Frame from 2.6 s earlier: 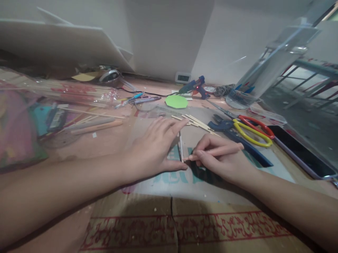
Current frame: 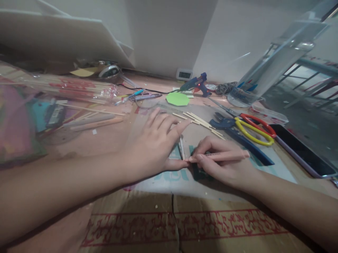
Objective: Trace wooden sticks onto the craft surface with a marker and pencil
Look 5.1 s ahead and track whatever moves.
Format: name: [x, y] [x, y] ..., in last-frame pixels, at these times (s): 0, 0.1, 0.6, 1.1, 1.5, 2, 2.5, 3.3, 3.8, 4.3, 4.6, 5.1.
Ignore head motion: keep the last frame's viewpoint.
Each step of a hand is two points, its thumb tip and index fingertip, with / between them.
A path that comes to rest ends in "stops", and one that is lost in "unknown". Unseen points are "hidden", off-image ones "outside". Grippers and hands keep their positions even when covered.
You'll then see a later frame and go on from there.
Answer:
pink marker pen: [219, 157] [219, 154] [218, 154] [213, 143] [208, 148] [209, 146] [226, 145] [220, 145] [220, 147] [219, 150] [220, 147] [221, 147]
left hand: [186, 161]/[188, 123] [186, 162]/[188, 123] [188, 160]/[191, 123] [188, 163]/[191, 118] [191, 158]/[192, 116] [189, 160]/[194, 117] [186, 164]/[192, 119] [186, 163]/[195, 123] stops
right hand: [196, 155]/[198, 163] [196, 152]/[199, 161] [194, 152]/[195, 155] [194, 143]/[195, 143] [189, 154]/[195, 148] [190, 149]/[195, 144] [201, 142]/[202, 144] [197, 142]/[203, 148] [196, 144]/[203, 149] [195, 148]/[203, 154] [196, 145]/[203, 150] [197, 145]/[203, 149]

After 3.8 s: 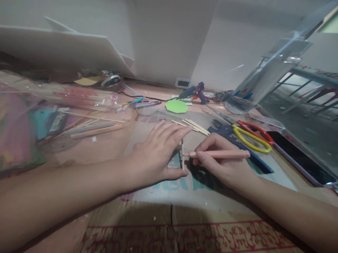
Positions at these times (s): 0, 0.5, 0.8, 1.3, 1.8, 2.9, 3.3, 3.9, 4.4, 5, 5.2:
pink marker pen: [218, 155] [217, 158] [218, 155] [219, 155] [218, 156] [219, 165] [220, 148] [213, 146] [219, 142] [219, 159] [218, 159]
short wooden stick colored pink: [183, 154] [182, 155] [183, 154] [183, 154] [182, 153] [182, 153] [183, 151] [190, 162] [186, 157] [182, 153] [181, 153]
left hand: [184, 171]/[193, 130] [184, 170]/[193, 130] [184, 171]/[193, 131] [185, 171]/[191, 130] [184, 171]/[191, 130] [185, 170]/[191, 131] [184, 167]/[190, 128] [191, 176]/[208, 137] [186, 169]/[198, 131] [183, 164]/[190, 128] [182, 164]/[189, 128]
right hand: [195, 152]/[201, 157] [193, 156]/[201, 162] [195, 153]/[201, 158] [195, 153]/[201, 157] [195, 154]/[201, 159] [194, 164]/[199, 174] [200, 144]/[198, 147] [188, 154]/[195, 145] [207, 135]/[197, 136] [193, 157]/[197, 164] [192, 157]/[196, 164]

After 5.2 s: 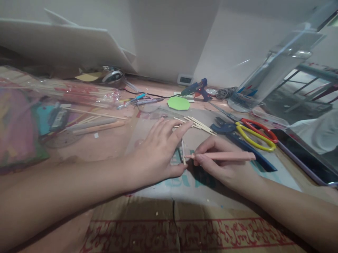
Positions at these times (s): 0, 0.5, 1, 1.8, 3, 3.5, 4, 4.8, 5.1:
pink marker pen: [221, 156] [220, 159] [221, 161] [221, 160] [222, 161] [225, 147] [218, 144] [229, 161] [225, 163]
short wooden stick colored pink: [183, 150] [183, 150] [183, 151] [183, 151] [183, 152] [187, 154] [191, 157] [185, 150] [185, 150]
left hand: [184, 161]/[192, 125] [184, 161]/[191, 125] [184, 161]/[191, 126] [186, 162]/[191, 127] [183, 161]/[191, 126] [186, 162]/[198, 128] [191, 165]/[206, 131] [188, 165]/[194, 126] [188, 166]/[195, 126]
right hand: [194, 155]/[199, 161] [194, 157]/[198, 166] [194, 160]/[199, 171] [194, 159]/[198, 170] [194, 160]/[199, 167] [197, 144]/[197, 141] [192, 152]/[199, 140] [197, 154]/[208, 155] [197, 157]/[205, 158]

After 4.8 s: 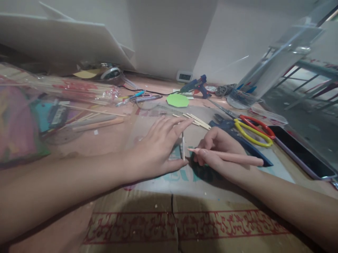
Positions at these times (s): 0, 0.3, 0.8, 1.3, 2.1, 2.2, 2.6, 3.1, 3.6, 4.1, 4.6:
pink marker pen: [226, 156] [222, 158] [221, 159] [221, 160] [221, 160] [221, 159] [221, 159] [219, 142] [216, 139] [235, 140] [221, 155]
short wooden stick colored pink: [183, 145] [183, 146] [183, 145] [183, 146] [183, 146] [183, 146] [183, 146] [188, 151] [191, 154] [185, 148] [184, 148]
left hand: [186, 160]/[192, 123] [186, 162]/[194, 123] [188, 161]/[195, 123] [188, 161]/[195, 123] [189, 162]/[195, 123] [189, 162]/[194, 123] [189, 162]/[194, 123] [188, 165]/[200, 126] [190, 169]/[203, 127] [186, 163]/[196, 124] [183, 159]/[193, 123]
right hand: [196, 150]/[206, 150] [195, 153]/[203, 153] [191, 157]/[203, 156] [191, 160]/[203, 160] [191, 160]/[202, 160] [191, 158]/[203, 158] [191, 159]/[203, 158] [195, 141]/[199, 139] [190, 146]/[198, 137] [217, 127]/[200, 132] [191, 152]/[199, 160]

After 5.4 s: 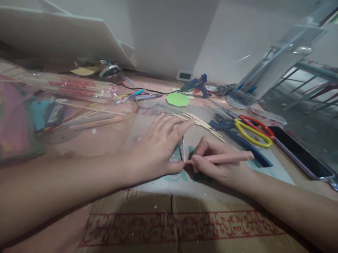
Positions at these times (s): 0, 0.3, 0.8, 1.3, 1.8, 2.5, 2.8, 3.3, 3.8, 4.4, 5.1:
pink marker pen: [221, 158] [220, 158] [230, 147] [213, 145] [234, 136] [220, 152] [219, 154] [219, 155] [220, 157] [220, 153] [225, 137]
short wooden stick colored pink: [183, 148] [183, 149] [184, 148] [189, 153] [185, 147] [183, 147] [183, 147] [183, 147] [183, 147] [183, 146] [189, 141]
left hand: [183, 158]/[192, 123] [184, 159]/[193, 124] [184, 159]/[193, 123] [188, 160]/[199, 127] [186, 160]/[195, 123] [184, 159]/[192, 123] [184, 160]/[192, 124] [184, 159]/[192, 124] [185, 159]/[192, 125] [184, 159]/[194, 124] [188, 160]/[202, 114]
right hand: [190, 156]/[201, 164] [189, 156]/[201, 163] [201, 138]/[198, 143] [187, 150]/[202, 143] [220, 122]/[201, 127] [193, 149]/[202, 154] [192, 151]/[203, 156] [191, 153]/[201, 159] [190, 157]/[202, 164] [192, 151]/[201, 157] [203, 131]/[205, 133]

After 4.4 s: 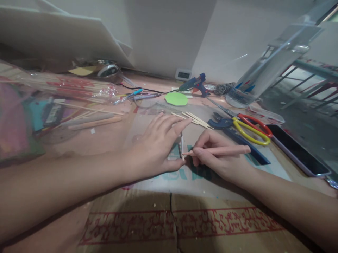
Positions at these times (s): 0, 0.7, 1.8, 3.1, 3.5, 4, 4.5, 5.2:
pink marker pen: [218, 151] [223, 136] [219, 143] [216, 134] [221, 135] [214, 137] [209, 141] [222, 136]
short wooden stick colored pink: [182, 145] [187, 140] [189, 144] [162, 109] stops
short plain wooden stick: hidden hidden [187, 122] [187, 122] [182, 122] [177, 142] [180, 156] [180, 160]
left hand: [183, 158]/[192, 123] [187, 158]/[200, 113] [187, 140]/[189, 139] [152, 94]/[146, 94] [164, 131]/[163, 133] [173, 148]/[164, 156] [180, 174]/[187, 137] [184, 184]/[187, 137]
right hand: [190, 149]/[200, 155] [202, 130]/[203, 131] [191, 148]/[200, 140] [202, 127]/[197, 131] [203, 124]/[198, 130] [198, 131]/[197, 132] [193, 138]/[189, 137] [202, 135]/[201, 139]

